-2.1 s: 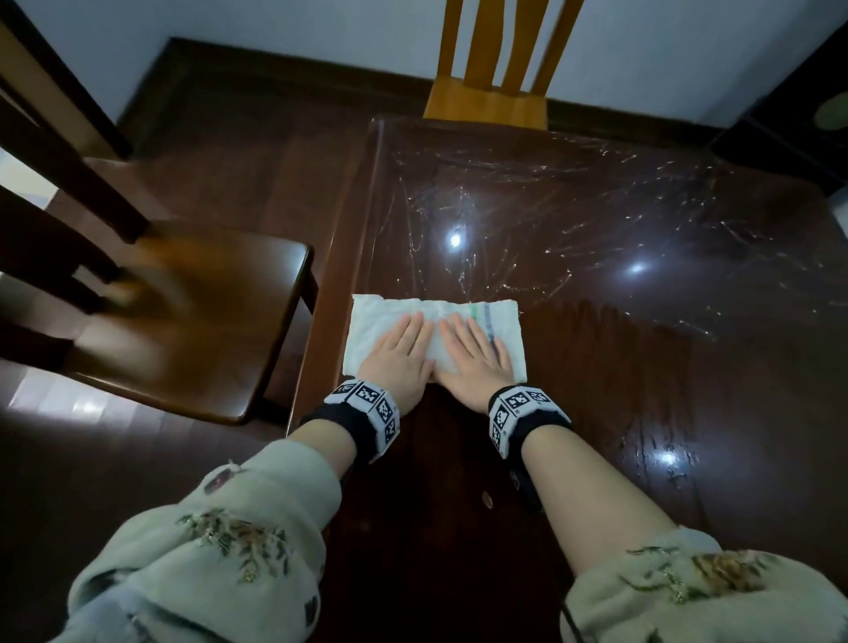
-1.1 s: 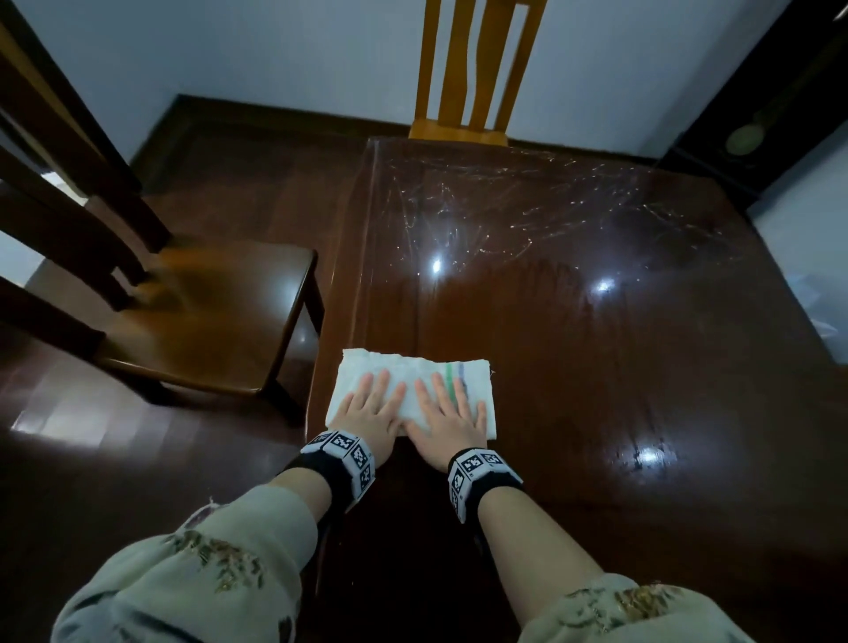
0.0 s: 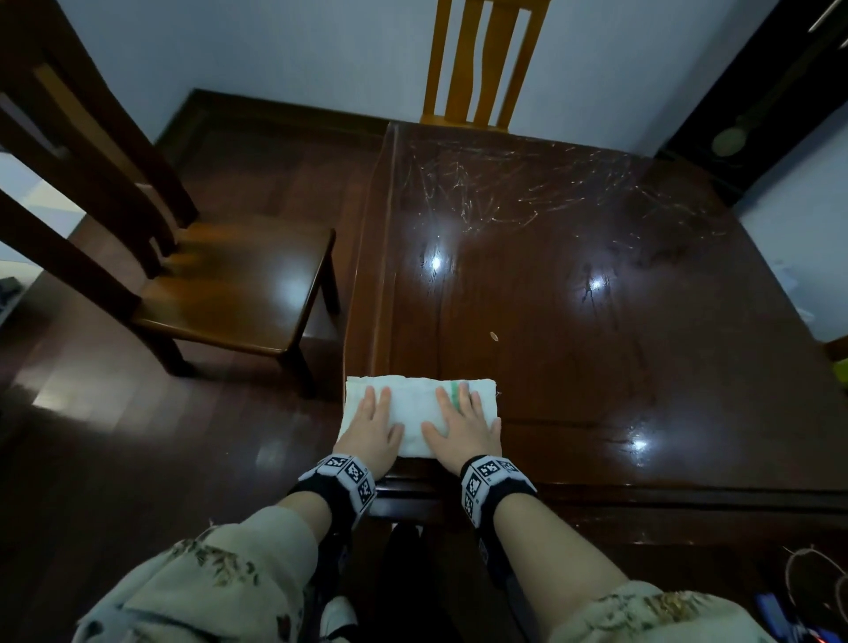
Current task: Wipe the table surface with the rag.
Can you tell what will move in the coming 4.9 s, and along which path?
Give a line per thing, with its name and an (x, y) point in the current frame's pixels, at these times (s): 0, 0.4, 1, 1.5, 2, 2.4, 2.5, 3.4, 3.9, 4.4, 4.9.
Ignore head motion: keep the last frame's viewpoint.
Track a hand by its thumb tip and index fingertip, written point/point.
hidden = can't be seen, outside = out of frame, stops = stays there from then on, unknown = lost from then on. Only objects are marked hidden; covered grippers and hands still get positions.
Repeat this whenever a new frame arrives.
white rag with green and purple stripes: (419, 415) (423, 335) (426, 245) (424, 250) (419, 325) (408, 428) (403, 447) (395, 497) (521, 524) (578, 528) (449, 523)
left hand: (399, 420)/(382, 383) (407, 337)/(392, 308) (412, 242)/(399, 222) (411, 256)/(396, 235) (407, 333)/(393, 306) (391, 442)/(386, 404) (388, 462)/(384, 424) (394, 541)/(386, 482) (524, 571)/(510, 505) (556, 561)/(556, 510) (394, 538)/(407, 518)
right hand: (427, 420)/(441, 385) (431, 342)/(442, 314) (431, 251)/(439, 228) (430, 256)/(436, 232) (431, 334)/(432, 307) (418, 438)/(417, 400) (413, 457)/(411, 418) (427, 537)/(402, 477) (549, 556)/(532, 504) (578, 544)/(595, 511) (449, 521)/(440, 504)

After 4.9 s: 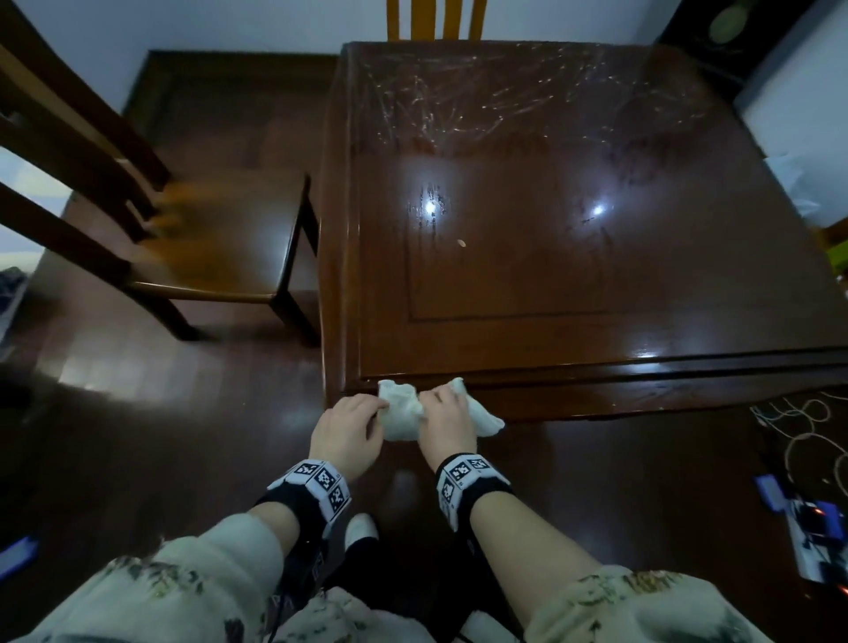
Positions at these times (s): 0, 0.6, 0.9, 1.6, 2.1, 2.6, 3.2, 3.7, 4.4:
white rag with green and purple stripes: (427, 410) (506, 410) (624, 401) (637, 383) (564, 389) (635, 380) (605, 388) (730, 380) (676, 393)
left hand: (375, 425)/(386, 408) (477, 398)/(487, 378) (583, 384)/(590, 350) (535, 372)/(537, 348) (506, 374)/(508, 356) (503, 386)/(506, 361) (524, 393)/(535, 351) (632, 378)/(631, 341) (647, 365)/(651, 334)
right hand: (426, 409)/(419, 397) (515, 396)/(506, 394) (645, 392)/(632, 387) (639, 365)/(644, 363) (583, 368)/(580, 371) (654, 365)/(651, 361) (620, 373)/(620, 365) (755, 364)/(757, 361) (680, 382)/(671, 364)

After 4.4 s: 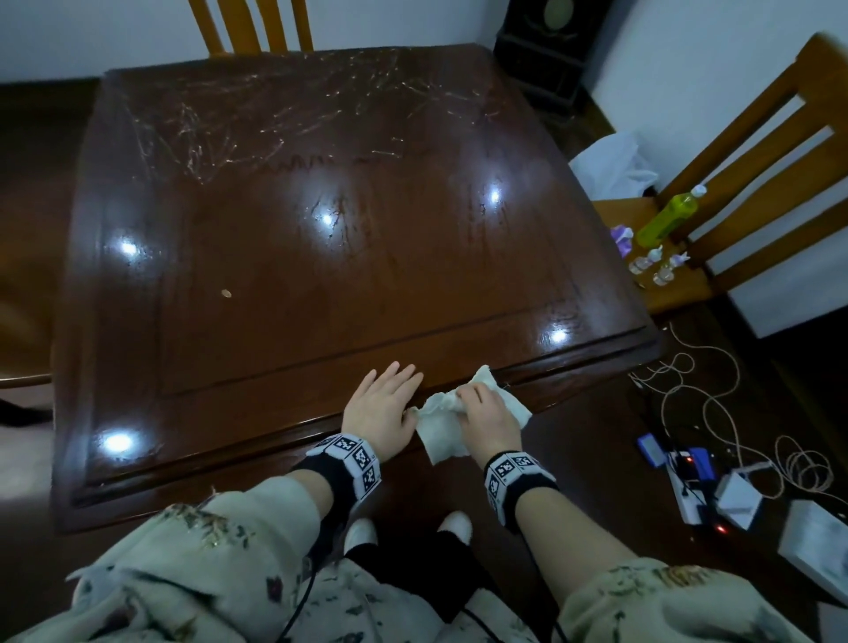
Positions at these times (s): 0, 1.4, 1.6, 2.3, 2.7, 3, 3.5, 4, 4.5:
white rag with green and purple stripes: (462, 416) (609, 357) (574, 367) (397, 423) (394, 433) (499, 394) (637, 349) (612, 359) (458, 346)
left hand: (415, 400)/(422, 364) (567, 344)/(561, 311) (533, 350)/(525, 317) (350, 402)/(352, 370) (363, 388)/(372, 360) (462, 363)/(463, 338) (578, 341)/(570, 313) (563, 343)/(559, 319) (446, 345)/(438, 333)
right hand: (464, 405)/(458, 386) (617, 347)/(611, 340) (579, 362)/(575, 356) (400, 423)/(400, 415) (395, 437)/(389, 422) (511, 399)/(510, 382) (650, 337)/(649, 331) (617, 353)/(614, 346) (462, 328)/(453, 299)

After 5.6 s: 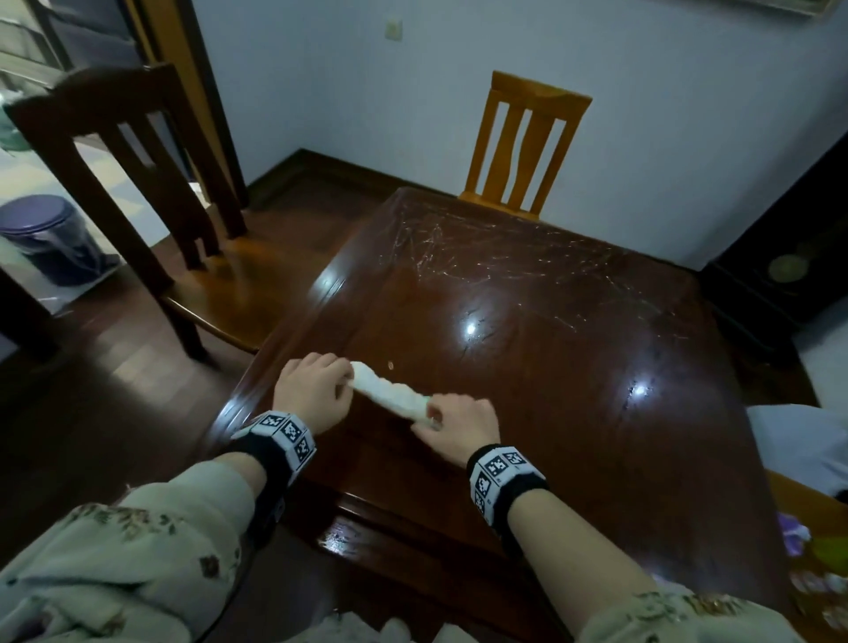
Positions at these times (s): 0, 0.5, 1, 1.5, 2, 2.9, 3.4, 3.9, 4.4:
white rag with green and purple stripes: (391, 395) (373, 429) (342, 389) (314, 374) (328, 348) (348, 307) (376, 292) (462, 290) (531, 305)
left hand: (348, 383)/(350, 379) (364, 445)/(377, 414) (318, 407)/(333, 380) (275, 380)/(304, 364) (294, 352)/(321, 339) (332, 297)/(354, 298) (361, 284)/(383, 282) (447, 279)/(460, 289) (512, 295)/(525, 307)
right hand: (415, 418)/(429, 417) (393, 470)/(389, 436) (341, 427)/(350, 400) (296, 408)/(318, 382) (302, 382)/(329, 356) (312, 324)/(346, 316) (345, 303)/(371, 295) (439, 287)/(462, 290) (510, 300)/(530, 307)

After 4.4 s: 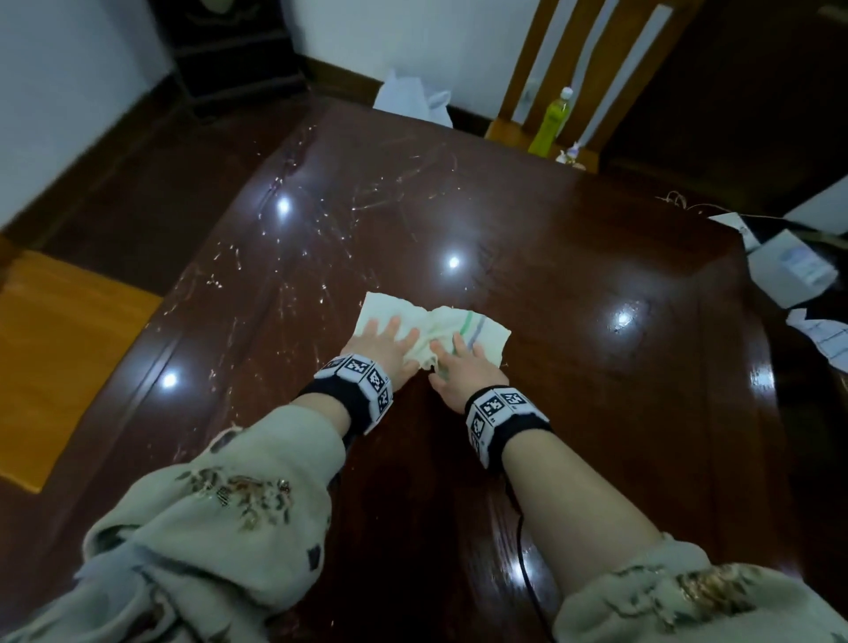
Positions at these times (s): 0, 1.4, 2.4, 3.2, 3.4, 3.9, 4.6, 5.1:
white rag with green and purple stripes: (431, 337) (393, 409) (347, 593) (324, 616) (326, 620) (354, 543) (408, 368) (428, 268)
left hand: (414, 363)/(411, 343) (382, 434)/(369, 417) (316, 607)/(325, 548) (304, 640)/(321, 565) outside/(319, 575) (340, 577)/(361, 500) (401, 392)/(411, 336) (424, 286)/(426, 245)
right hand: (433, 370)/(432, 338) (403, 462)/(394, 415) (370, 605)/(373, 584) (331, 629)/(369, 563) (324, 641)/(367, 574) (348, 570)/(386, 508) (407, 383)/(426, 343) (430, 275)/(445, 246)

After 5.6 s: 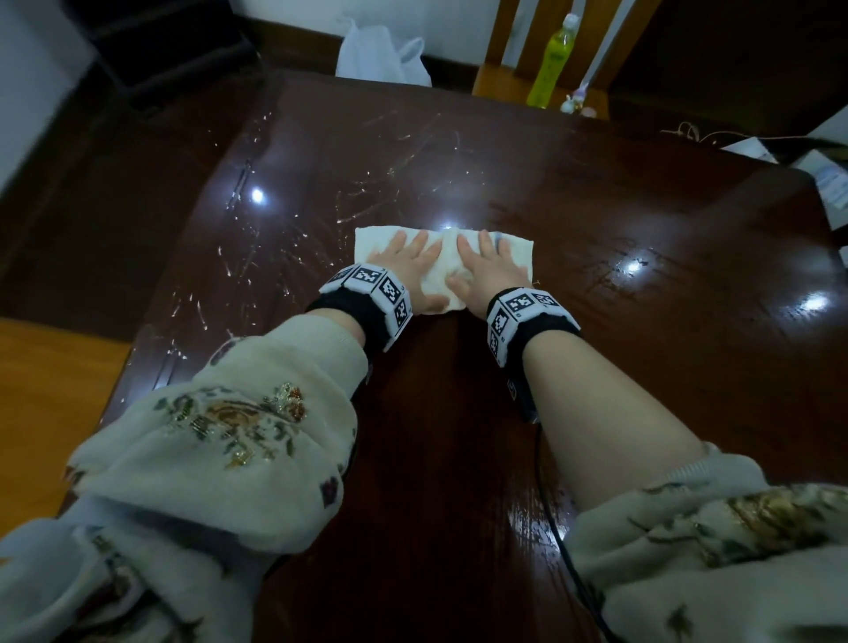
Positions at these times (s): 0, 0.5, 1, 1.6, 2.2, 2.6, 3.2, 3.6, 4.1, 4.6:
white rag with green and purple stripes: (444, 269) (417, 369) (379, 539) outside outside outside outside outside outside outside
left hand: (445, 301)/(437, 240) (418, 405)/(403, 332) (365, 589)/(363, 494) outside outside outside outside outside outside outside
right hand: (452, 275)/(461, 235) (428, 385)/(439, 327) (393, 561)/(406, 484) outside outside outside outside outside outside outside

